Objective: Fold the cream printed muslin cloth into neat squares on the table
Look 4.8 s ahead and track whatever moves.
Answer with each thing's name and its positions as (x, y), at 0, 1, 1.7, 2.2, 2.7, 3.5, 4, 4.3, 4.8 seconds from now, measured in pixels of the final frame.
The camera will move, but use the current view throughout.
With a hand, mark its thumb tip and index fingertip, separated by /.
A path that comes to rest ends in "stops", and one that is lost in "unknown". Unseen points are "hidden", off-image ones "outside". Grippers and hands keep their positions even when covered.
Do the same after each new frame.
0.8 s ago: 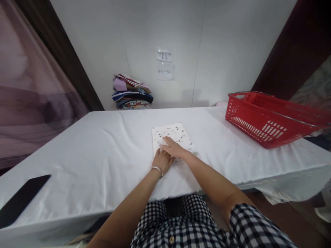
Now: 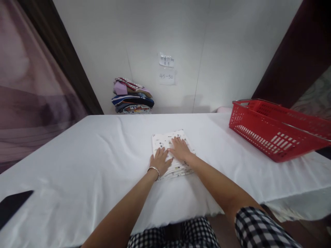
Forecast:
cream printed muslin cloth: (173, 152) (173, 152) (173, 152) (173, 152) (170, 153) (165, 153) (163, 152) (163, 152) (165, 157)
left hand: (171, 159)/(167, 150) (167, 141)/(163, 136) (167, 142)/(163, 136) (165, 143)/(160, 138) (151, 156)/(148, 147) (174, 186)/(175, 168) (176, 177)/(180, 171) (155, 177)/(164, 174) (152, 175)/(155, 168)
right hand: (169, 148)/(172, 139) (172, 138)/(177, 133) (174, 134)/(179, 129) (190, 156)/(190, 149) (188, 168)/(184, 162) (176, 174)/(170, 172) (180, 140)/(180, 138) (186, 148)/(186, 147) (184, 165)/(181, 159)

